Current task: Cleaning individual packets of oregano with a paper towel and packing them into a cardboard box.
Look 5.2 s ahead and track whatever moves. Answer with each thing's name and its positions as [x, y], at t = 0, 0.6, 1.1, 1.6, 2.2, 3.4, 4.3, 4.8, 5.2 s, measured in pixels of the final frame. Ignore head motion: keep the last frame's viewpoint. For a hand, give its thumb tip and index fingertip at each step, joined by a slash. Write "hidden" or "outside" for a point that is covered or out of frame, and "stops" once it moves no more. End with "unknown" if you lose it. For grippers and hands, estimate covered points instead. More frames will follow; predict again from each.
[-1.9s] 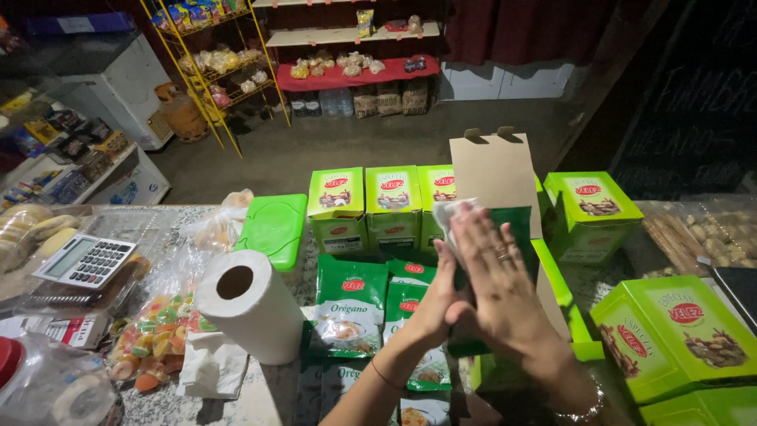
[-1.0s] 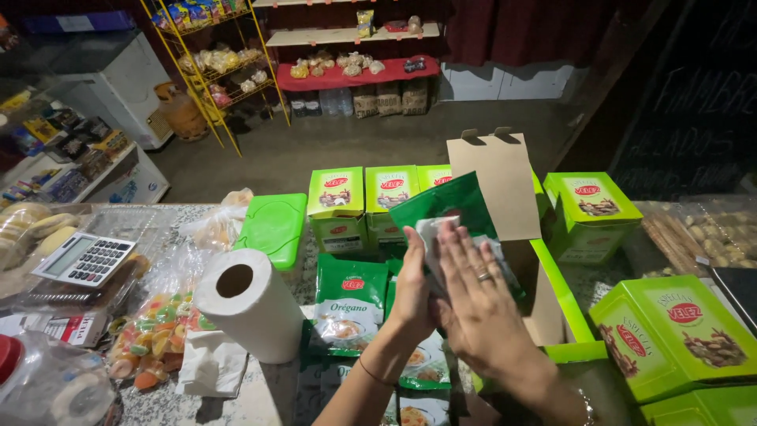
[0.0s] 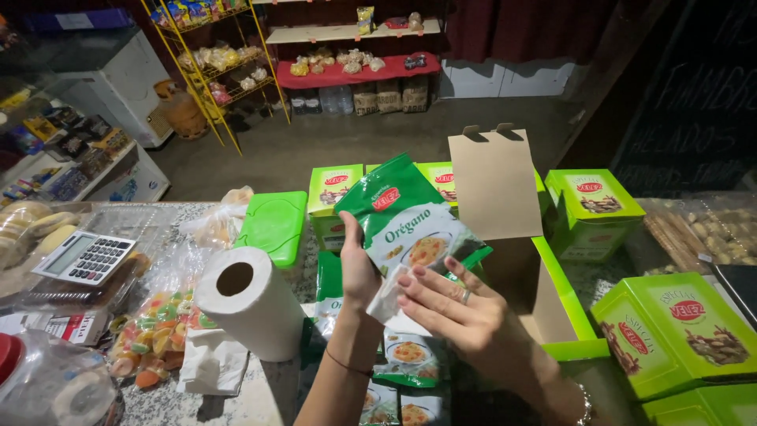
white paper towel sheet: [397, 304] [497, 228] [546, 216] [422, 282] [469, 232] [469, 226] [464, 245] [479, 226] [457, 240]
green oregano packet: [410, 231] [403, 224] [463, 192] [419, 208] [411, 213] [444, 241] [454, 227] [490, 262] [471, 255]
left hand: [348, 207]/[403, 220] [341, 209]/[404, 199] [423, 212]/[397, 211] [392, 217]/[445, 228] [387, 216]/[431, 199] [436, 236]/[451, 246] [417, 237]/[467, 220] [458, 260]/[492, 239] [440, 245]/[478, 234]
right hand: [418, 320]/[401, 298] [518, 239]/[502, 219] [515, 245]/[527, 258] [445, 293]/[422, 262] [495, 261]/[484, 213] [473, 269]/[466, 219] [437, 310]/[448, 234] [470, 312]/[463, 220] [450, 286]/[443, 241]

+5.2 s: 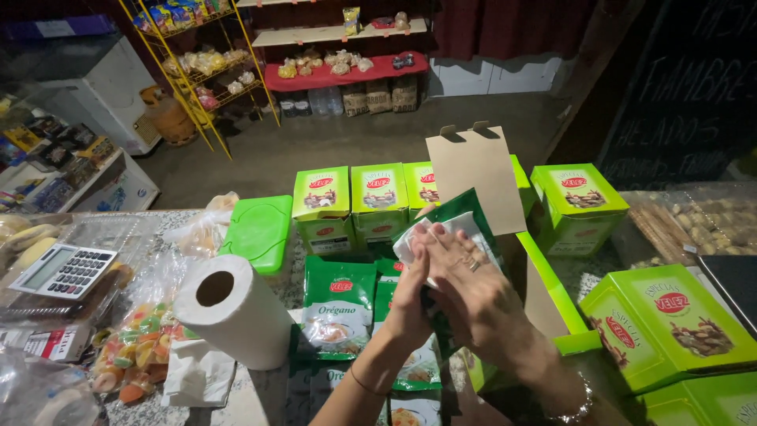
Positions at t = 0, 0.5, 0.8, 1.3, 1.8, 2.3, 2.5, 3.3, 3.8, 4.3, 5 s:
white paper towel sheet: [440, 240] [475, 213] [463, 234] [489, 243] [499, 238] [429, 265] [440, 296] [560, 268] [489, 315] [495, 254] [517, 221]
green oregano packet: [455, 254] [451, 270] [430, 258] [422, 248] [449, 292] [403, 261] [396, 259] [522, 282] [483, 294] [493, 316] [493, 316]
left hand: [424, 246]/[463, 233] [407, 235]/[444, 199] [373, 229]/[410, 190] [350, 228]/[401, 205] [418, 252]/[424, 242] [352, 238]/[390, 213] [348, 247]/[349, 200] [500, 357]/[519, 333] [491, 353]/[495, 343] [488, 357]/[483, 349] [313, 280]/[312, 269]
right hand: [434, 287]/[426, 242] [476, 249]/[474, 236] [472, 271]/[462, 222] [520, 284]/[503, 226] [504, 256]/[498, 235] [452, 299]/[443, 263] [414, 344]/[430, 262] [535, 272]/[548, 262] [496, 297]/[487, 299] [528, 298]/[487, 252] [541, 256]/[512, 216]

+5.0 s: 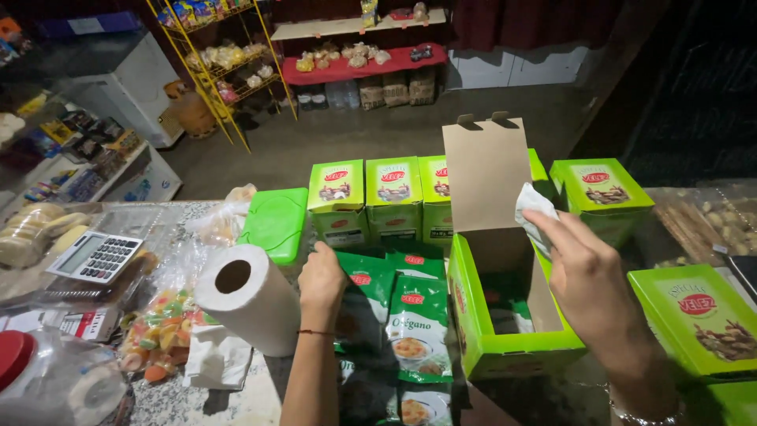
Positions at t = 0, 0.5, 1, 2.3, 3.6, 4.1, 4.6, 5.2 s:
white paper towel sheet: [533, 214] [501, 222] [489, 287] [505, 201] [526, 216] [507, 212] [489, 241] [497, 235]
green oregano packet: [358, 301] [376, 288] [414, 214] [423, 220] [427, 226] [446, 229] [423, 228] [463, 249]
left hand: [328, 270]/[326, 260] [356, 274]/[353, 267] [385, 213]/[374, 196] [393, 199]/[445, 206] [403, 206]/[447, 212] [434, 220]/[466, 223] [385, 215]/[455, 220] [436, 225]/[486, 222]
right hand: [557, 251]/[528, 210] [512, 245]/[491, 224] [485, 237]/[468, 234] [520, 227]/[512, 210] [512, 243]/[499, 235] [526, 239]/[511, 191] [438, 290]/[444, 224] [443, 302]/[448, 226]

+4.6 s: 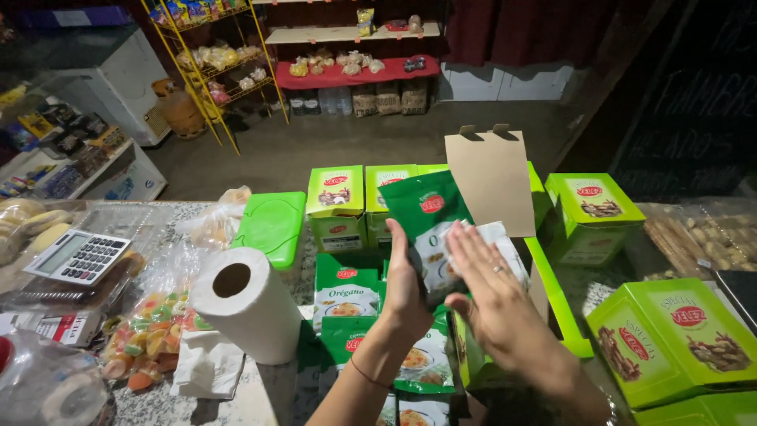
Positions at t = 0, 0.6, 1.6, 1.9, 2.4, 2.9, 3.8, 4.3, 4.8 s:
white paper towel sheet: [497, 251] [504, 246] [497, 239] [492, 237] [485, 232] [482, 225] [469, 253] [461, 273] [464, 268]
green oregano packet: [435, 237] [474, 260] [477, 292] [476, 296] [457, 273] [467, 284] [440, 258] [437, 243] [421, 241]
left hand: [391, 222]/[460, 229] [442, 234]/[489, 232] [433, 237]/[489, 226] [445, 238]/[481, 221] [422, 230]/[468, 227] [435, 234]/[473, 212] [395, 221]/[455, 231] [383, 218]/[424, 217] [368, 216]/[400, 209]
right hand: [446, 299]/[450, 233] [449, 311]/[454, 235] [452, 321]/[454, 226] [453, 328]/[445, 231] [448, 300]/[472, 220] [463, 285]/[484, 205] [477, 292]/[441, 245] [468, 326]/[415, 275] [481, 309]/[423, 263]

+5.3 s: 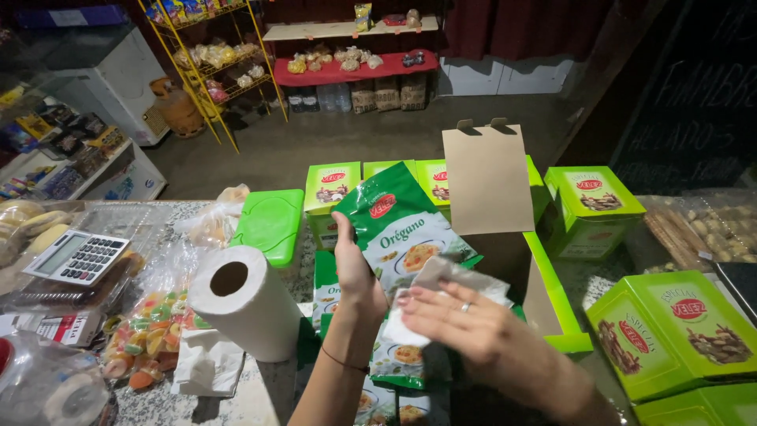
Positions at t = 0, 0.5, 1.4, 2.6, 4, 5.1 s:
white paper towel sheet: [444, 298] [499, 237] [528, 226] [435, 271] [467, 248] [486, 229]
green oregano packet: [405, 237] [407, 241] [458, 205] [410, 209] [429, 224] [456, 233]
left hand: [340, 206]/[398, 219] [342, 209]/[406, 201] [433, 225]/[376, 192] [382, 214]/[405, 211] [391, 223]/[456, 215] [411, 235]/[473, 218]
right hand: [449, 326]/[401, 316] [535, 271]/[492, 234] [503, 248]/[516, 220] [465, 297]/[425, 267] [434, 298]/[435, 238] [441, 317]/[459, 223]

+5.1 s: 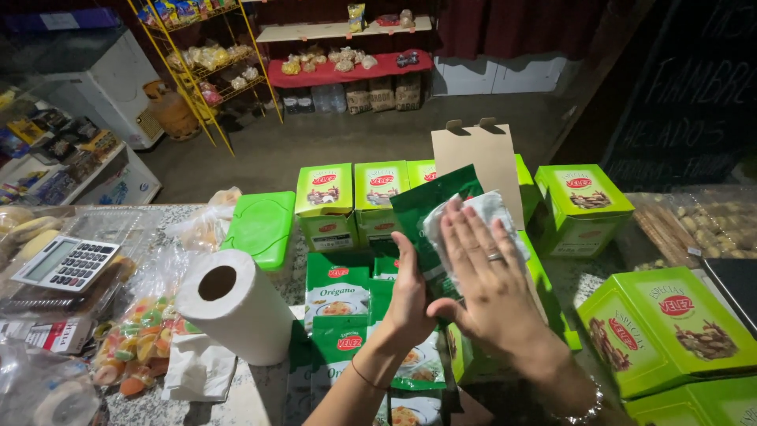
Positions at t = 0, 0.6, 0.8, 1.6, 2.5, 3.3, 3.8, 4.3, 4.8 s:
white paper towel sheet: [473, 227] [488, 219] [499, 206] [451, 277] [581, 213] [519, 300] [506, 271] [532, 228] [510, 232]
green oregano packet: [445, 231] [464, 253] [458, 256] [436, 221] [503, 217] [495, 294] [497, 304] [496, 311] [496, 311]
green oregano packet: [408, 337] [408, 337] [408, 337] [408, 337] [408, 337] [408, 337] [408, 337] [405, 331] [397, 305]
left hand: [399, 234]/[462, 216] [448, 256]/[484, 232] [436, 257]/[449, 286] [393, 242]/[412, 184] [455, 247]/[449, 218] [425, 232]/[423, 210] [424, 245]/[427, 228] [404, 302]/[379, 276] [389, 294]/[379, 270]
right hand: [430, 315]/[447, 221] [462, 314]/[467, 212] [462, 299]/[474, 202] [448, 288]/[449, 308] [548, 218]/[571, 187] [496, 297]/[491, 293] [506, 297]/[499, 284] [539, 251]/[521, 236] [493, 260]/[498, 215]

